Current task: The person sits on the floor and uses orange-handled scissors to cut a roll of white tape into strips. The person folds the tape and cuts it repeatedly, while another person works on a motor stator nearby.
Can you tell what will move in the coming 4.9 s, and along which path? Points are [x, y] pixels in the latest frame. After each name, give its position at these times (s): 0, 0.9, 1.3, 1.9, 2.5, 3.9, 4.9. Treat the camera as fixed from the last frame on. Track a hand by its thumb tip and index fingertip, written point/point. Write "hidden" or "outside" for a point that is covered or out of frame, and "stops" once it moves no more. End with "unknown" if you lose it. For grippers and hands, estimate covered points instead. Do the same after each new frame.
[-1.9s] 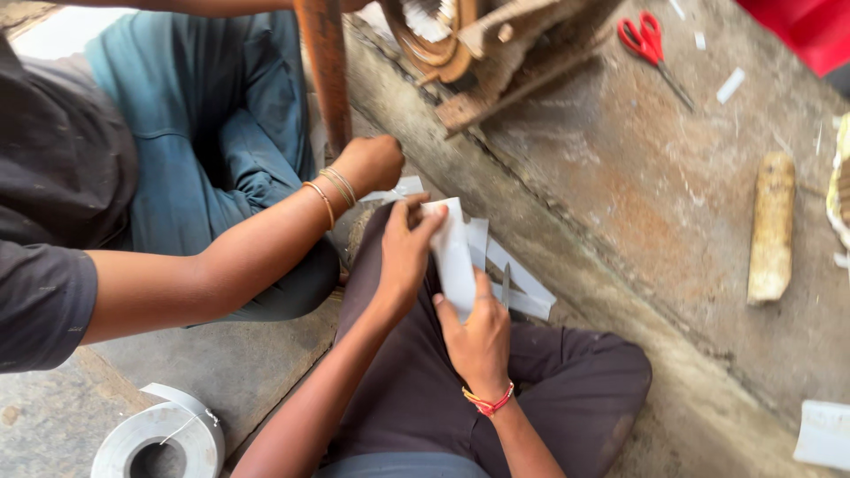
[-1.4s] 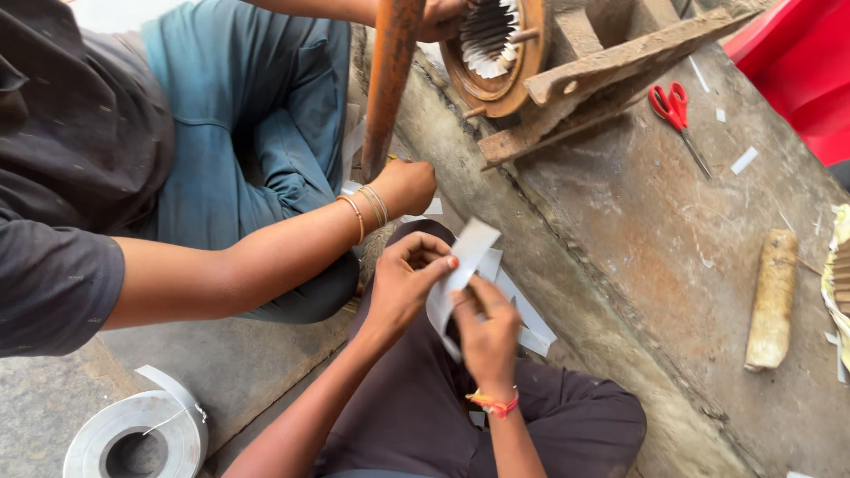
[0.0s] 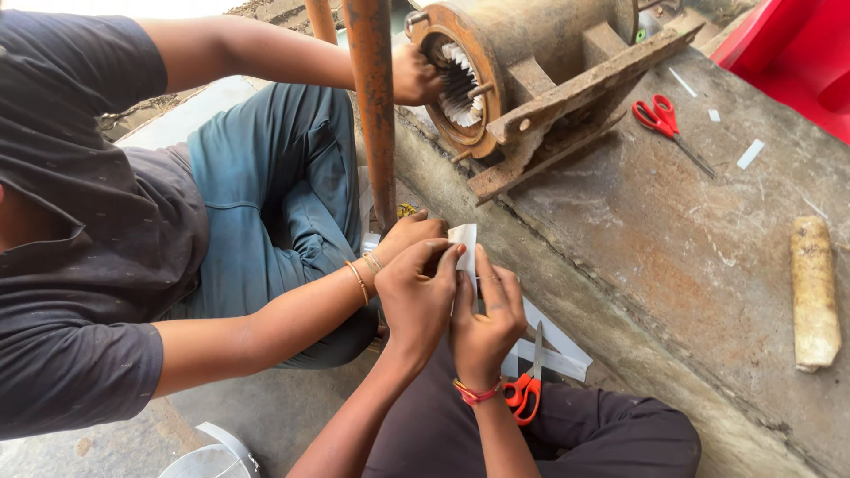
white tape strip: [464, 266] [457, 293] [444, 318] [416, 356] [450, 379] [429, 374] [410, 366]
left hand: [453, 248]/[448, 242] [458, 241]/[453, 232] [452, 237]/[449, 233] [445, 255]/[440, 251] [482, 320]/[479, 321] [472, 314]/[472, 316] [448, 312]/[442, 317]
right hand: [464, 272]/[480, 246] [462, 282]/[466, 254] [448, 292]/[462, 252] [528, 275]/[540, 251] [568, 275]/[577, 259] [531, 342]/[536, 331] [510, 342]/[513, 329]

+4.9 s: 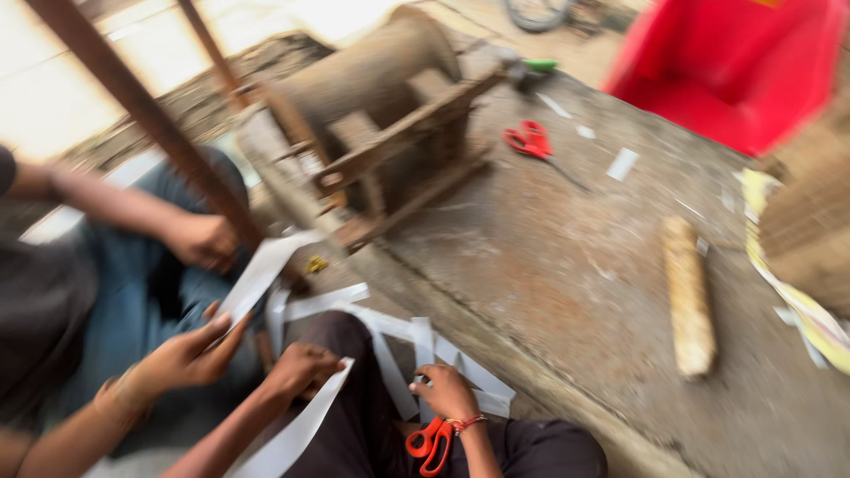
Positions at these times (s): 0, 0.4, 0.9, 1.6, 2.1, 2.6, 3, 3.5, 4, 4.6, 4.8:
orange-handled scissors: [433, 432] [433, 432] [433, 432] [433, 432] [433, 432] [433, 432] [433, 432] [464, 411] [550, 314] [520, 285] [520, 285]
white tape strip: [300, 429] [304, 411] [266, 465] [266, 464] [252, 473] [250, 458] [245, 435] [265, 413] [264, 421] [260, 473] [264, 472]
left hand: [340, 364]/[336, 370] [336, 362]/[336, 374] [345, 356]/[353, 346] [322, 326]/[329, 313] [312, 335]/[282, 352] [318, 316]/[286, 326] [312, 303]/[322, 285] [331, 300]/[339, 278] [311, 329]/[311, 340] [299, 372]/[297, 375] [303, 369]/[301, 372]
right hand: [412, 385]/[417, 371] [408, 383]/[415, 370] [402, 388]/[407, 374] [402, 392]/[408, 381] [406, 403]/[410, 385] [409, 398]/[417, 380] [409, 387]/[444, 355] [455, 379]/[473, 376] [542, 262]/[556, 264] [371, 405]/[415, 346] [386, 385]/[399, 341]

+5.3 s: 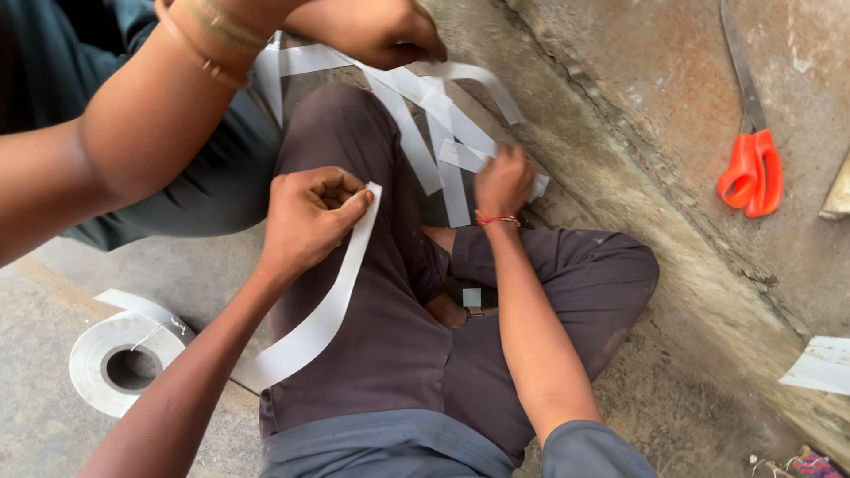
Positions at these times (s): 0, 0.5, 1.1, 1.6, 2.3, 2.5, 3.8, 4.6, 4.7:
white tape strip: [332, 308] [336, 305] [323, 297] [332, 327] [329, 283] [331, 278] [328, 281] [326, 271] [325, 272]
left hand: [365, 194]/[361, 197] [408, 162]/[419, 163] [390, 186]/[324, 142] [370, 193]/[362, 198] [360, 187]/[363, 179] [355, 189]/[359, 179] [345, 188]/[354, 182] [346, 179]/[351, 173] [346, 179]/[352, 174]
right hand: [482, 158]/[489, 148] [416, 144]/[425, 139] [419, 151]/[422, 150] [439, 121]/[442, 117] [450, 202]/[473, 192] [455, 199]/[472, 190] [538, 166]/[541, 162] [540, 151]/[536, 145] [538, 151]/[536, 147]

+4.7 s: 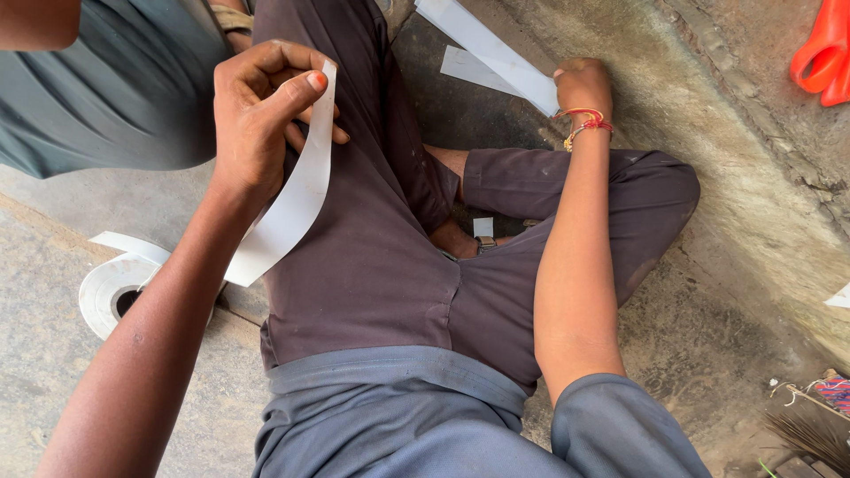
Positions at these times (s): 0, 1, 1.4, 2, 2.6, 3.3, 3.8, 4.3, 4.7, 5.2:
white tape strip: [303, 190] [301, 192] [305, 189] [306, 184] [309, 194] [364, 198] [391, 178] [495, 48] [485, 118] [526, 117]
white tape strip: [491, 50] [491, 50] [491, 50] [491, 50] [510, 35] hidden outside [505, 256] [523, 235] [433, 260]
left hand: [321, 70]/[331, 70] [335, 79]/[336, 74] [341, 80]/[339, 74] [346, 71]/[342, 64] [347, 86]/[356, 68] [360, 70]/[348, 67] [420, 50]/[414, 39] [450, 18]/outside [464, 44]/[422, 3] [505, 52]/[519, 88]
right hand: [559, 72]/[557, 67] [469, 32]/[485, 14] [474, 34]/[487, 7] [484, 34]/[484, 19] [484, 55]/[491, 26] [493, 114]/[476, 101] [488, 145]/[477, 119] [570, 123]/[565, 108] [556, 128]/[553, 110] [484, 147]/[472, 133]

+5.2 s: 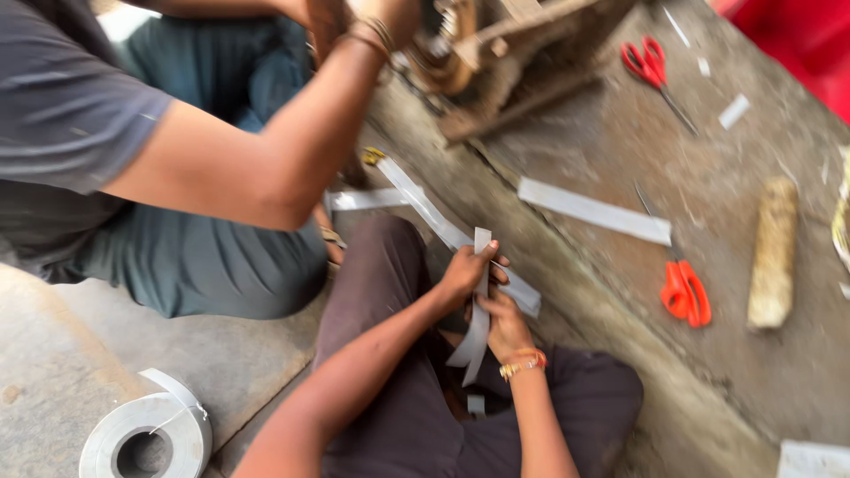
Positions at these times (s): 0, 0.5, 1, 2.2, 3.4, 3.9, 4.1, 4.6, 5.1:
white tape strip: [479, 305] [479, 302] [476, 307] [474, 312] [474, 313] [480, 307] [472, 306] [472, 284] [457, 282]
left hand: [492, 242]/[500, 264] [481, 222]/[494, 242] [490, 226]/[500, 251] [498, 239]/[502, 263] [501, 244]/[500, 270] [488, 236]/[498, 259] [477, 228]/[487, 250] [478, 225]/[492, 245] [464, 218]/[470, 240]
right hand: [481, 297]/[472, 288] [477, 314]/[473, 327] [478, 315]/[473, 322] [467, 317]/[470, 329] [465, 319]/[481, 335] [481, 301]/[477, 305] [470, 298]/[469, 311] [471, 289]/[466, 294] [465, 300]/[468, 296]

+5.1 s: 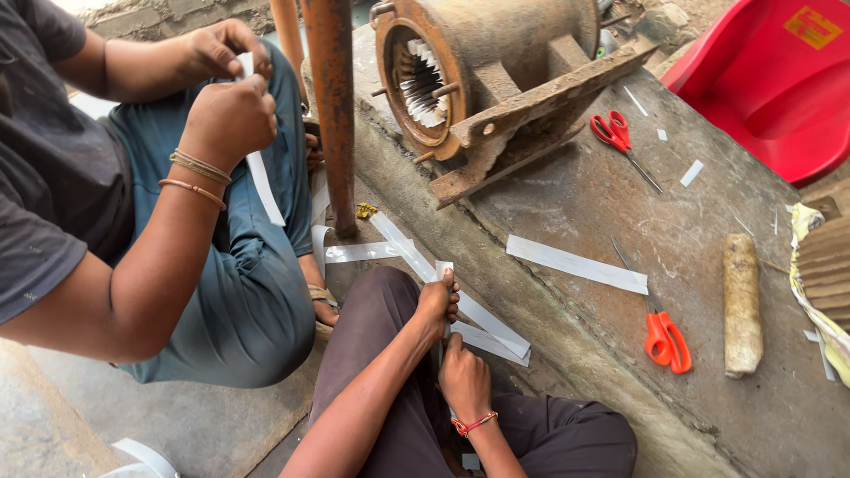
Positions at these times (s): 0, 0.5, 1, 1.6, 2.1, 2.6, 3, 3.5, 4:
white tape strip: [444, 332] [446, 337] [446, 350] [469, 354] [471, 383] [485, 375] [484, 371] [482, 377] [481, 367]
left hand: [449, 268]/[455, 290] [454, 257]/[453, 279] [447, 256]/[453, 284] [480, 301]/[484, 332] [488, 306]/[486, 338] [495, 310]/[487, 314] [493, 304]/[486, 305] [492, 306]/[484, 310] [485, 299]/[479, 303]
right hand: [453, 350]/[455, 346] [444, 343]/[445, 352] [437, 352]/[431, 357] [496, 337]/[472, 323] [481, 336]/[459, 348] [490, 331]/[469, 345] [489, 331]/[467, 346] [486, 331]/[466, 351] [481, 329]/[466, 345]

